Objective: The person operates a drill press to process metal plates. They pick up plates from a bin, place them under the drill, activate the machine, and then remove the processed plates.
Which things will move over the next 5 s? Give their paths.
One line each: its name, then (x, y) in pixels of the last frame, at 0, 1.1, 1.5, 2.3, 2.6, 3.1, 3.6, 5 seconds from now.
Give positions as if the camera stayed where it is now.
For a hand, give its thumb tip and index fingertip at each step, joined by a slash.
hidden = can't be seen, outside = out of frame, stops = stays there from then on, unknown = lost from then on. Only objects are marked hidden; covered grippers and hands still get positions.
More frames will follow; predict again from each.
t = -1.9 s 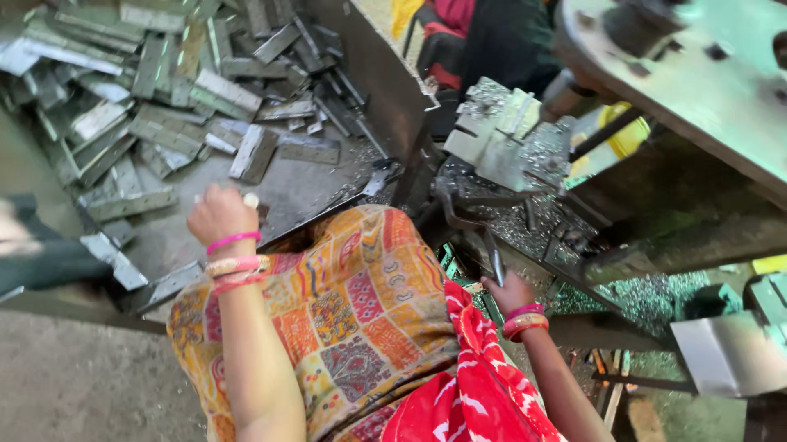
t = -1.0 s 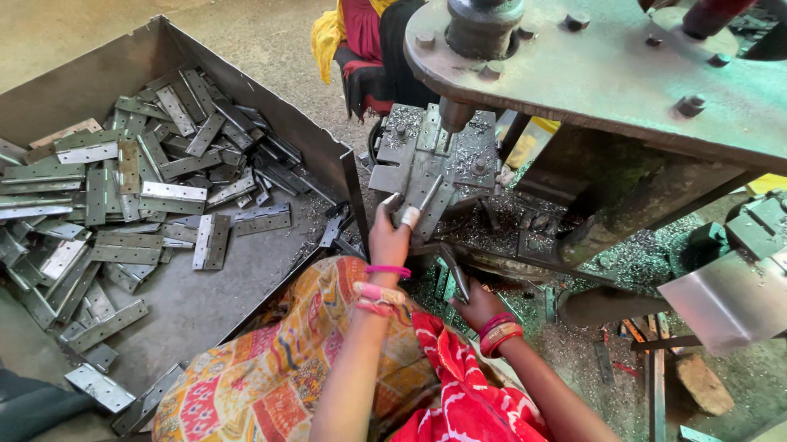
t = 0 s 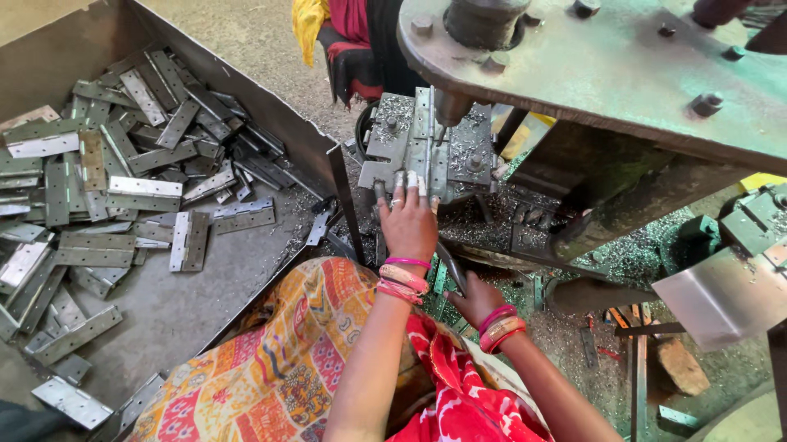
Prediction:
steel hinge plate: (427, 167) (428, 157) (431, 137) (427, 128) (427, 177) (432, 169) (411, 180) (429, 157)
left hand: (433, 203)/(420, 195) (424, 192)/(415, 180) (428, 173)/(422, 165) (425, 156)/(419, 154) (432, 219)/(423, 207) (430, 184)/(423, 172) (419, 203)/(387, 182) (426, 189)/(421, 183)

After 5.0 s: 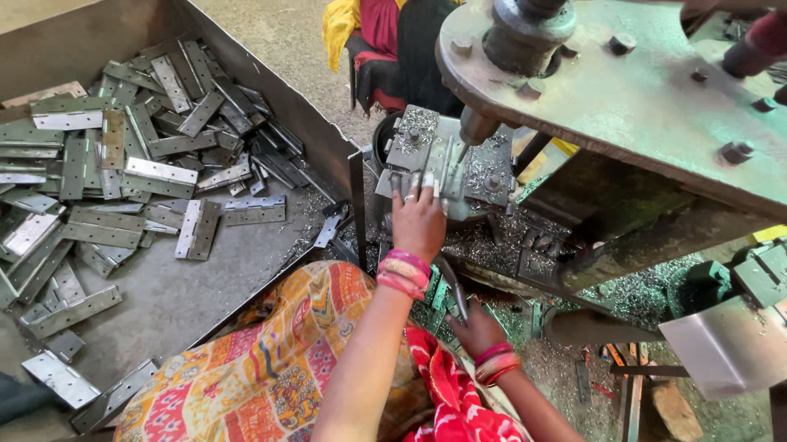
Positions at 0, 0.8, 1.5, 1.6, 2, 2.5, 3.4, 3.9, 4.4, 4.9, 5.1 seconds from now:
bent metal drill press lever: (456, 292) (456, 299) (468, 276) (473, 282) (481, 291) (459, 284) (453, 282) (451, 292) (445, 291) (447, 296) (452, 293)
steel hinge plate: (445, 169) (453, 145) (447, 134) (447, 134) (447, 134) (447, 134) (447, 134) (447, 134) hidden hidden hidden
steel hinge plate: (198, 230) (198, 230) (198, 230) (191, 218) (217, 221) (221, 226) (439, 186) (441, 173) (438, 155) (447, 147) (446, 142)
left hand: (440, 202)/(435, 194) (445, 178)/(441, 175) (250, 232)/(232, 222) (203, 237)/(173, 228) (190, 238)/(181, 231) (200, 241)/(199, 236) (436, 215)/(425, 195) (438, 206)/(428, 192) (432, 194)/(426, 187) (440, 182)/(435, 171) (443, 181)/(434, 170)
right hand: (450, 312)/(468, 305) (448, 317)/(465, 308) (464, 310)/(482, 303) (465, 313)/(486, 310) (471, 321)/(483, 321) (451, 311)/(469, 309) (445, 309)/(468, 305) (441, 312)/(461, 303) (436, 312)/(450, 306) (438, 313)/(452, 305) (441, 311)/(461, 301)

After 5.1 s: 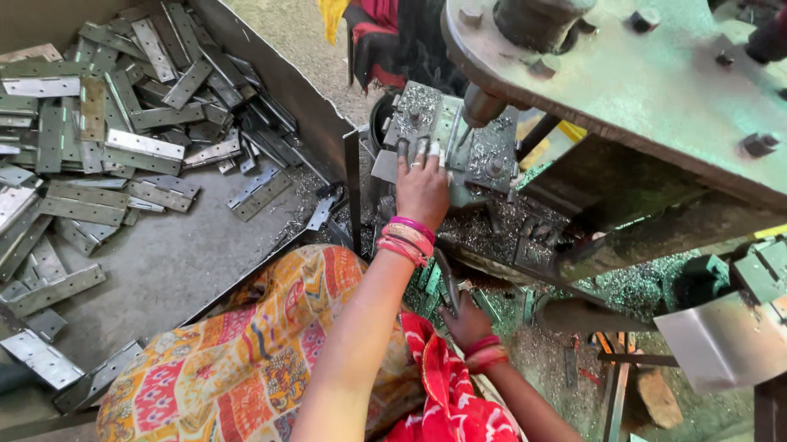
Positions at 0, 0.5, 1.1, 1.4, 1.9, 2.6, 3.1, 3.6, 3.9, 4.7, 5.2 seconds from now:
steel hinge plate: (450, 131) (451, 115) (446, 200) (466, 175) (423, 165) (441, 168) (445, 159) (445, 145) (448, 155) (457, 128) (449, 121)
left hand: (447, 172)/(438, 161) (441, 158)/(437, 156) (436, 227)/(436, 208) (454, 187)/(445, 176) (415, 176)/(395, 156) (439, 192)/(431, 182) (434, 192)/(430, 181) (442, 181)/(433, 176) (434, 191)/(431, 182) (448, 171)/(442, 169) (420, 202)/(414, 188)

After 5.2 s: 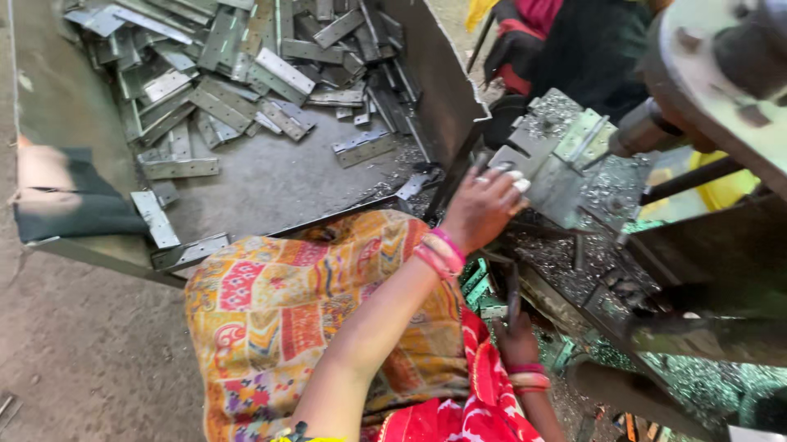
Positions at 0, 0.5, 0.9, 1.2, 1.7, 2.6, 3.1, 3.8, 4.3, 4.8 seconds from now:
bent metal drill press lever: (514, 295) (529, 293) (532, 286) (530, 284) (547, 289) (518, 276) (523, 275) (502, 284) stops
steel hinge plate: (364, 147) (373, 137) (318, 169) (312, 178) (315, 186) (535, 186) (558, 178) (558, 170) (568, 179) (572, 154)
left hand: (520, 201)/(519, 185) (368, 147)/(370, 138) (322, 186)/(322, 188) (307, 171)/(299, 163) (307, 167)/(310, 159) (525, 220)/(535, 206) (541, 203)/(535, 191) (543, 189)/(539, 181) (541, 192)/(536, 187) (545, 179)/(542, 171)
right hand: (491, 319)/(515, 295) (511, 314)/(522, 320) (513, 309)/(525, 318) (512, 309)/(526, 317) (524, 313)/(533, 316) (498, 297)/(519, 303) (502, 296)/(524, 303) (486, 301)/(509, 302) (481, 309)/(499, 308) (491, 308)/(511, 305)

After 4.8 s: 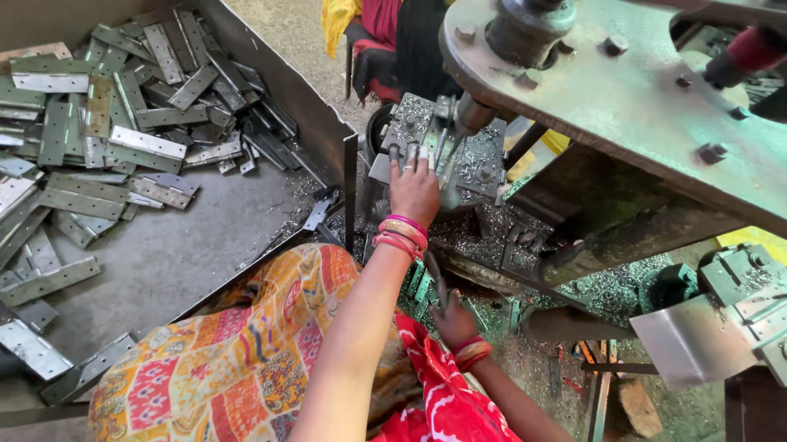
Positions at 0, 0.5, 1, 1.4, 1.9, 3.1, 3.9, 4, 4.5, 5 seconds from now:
steel hinge plate: (440, 152) (446, 140) (446, 140) (446, 126) (437, 182) (426, 153) (439, 165) (438, 168) (441, 155) (446, 147)
left hand: (430, 179)/(427, 172) (443, 188)/(432, 183) (438, 175)/(433, 169) (438, 157)/(432, 156) (435, 221)/(427, 211) (428, 165)/(412, 148) (428, 191)/(424, 179) (429, 192)/(423, 177) (436, 180)/(430, 176) (441, 187)/(432, 180)

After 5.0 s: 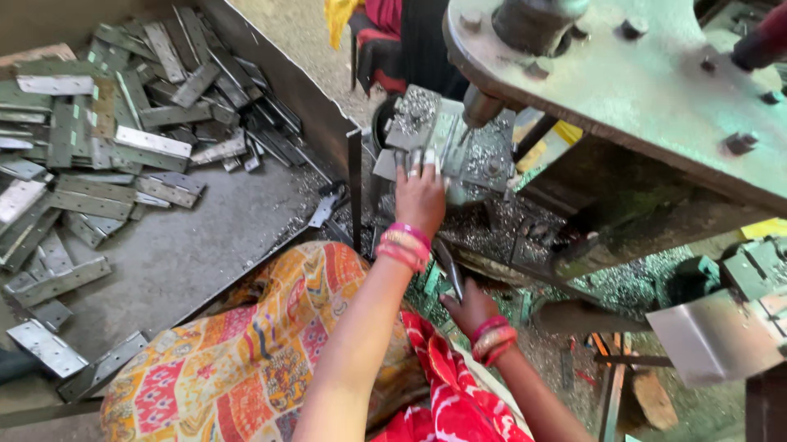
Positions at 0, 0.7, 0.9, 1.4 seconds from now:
bent metal drill press lever: (453, 274) (452, 282) (447, 289) (446, 271)
steel hinge plate: (449, 144) (449, 145) (448, 133) (443, 128)
left hand: (444, 186)/(435, 178) (440, 183)/(435, 177) (447, 168)/(437, 167) (438, 168)/(431, 169)

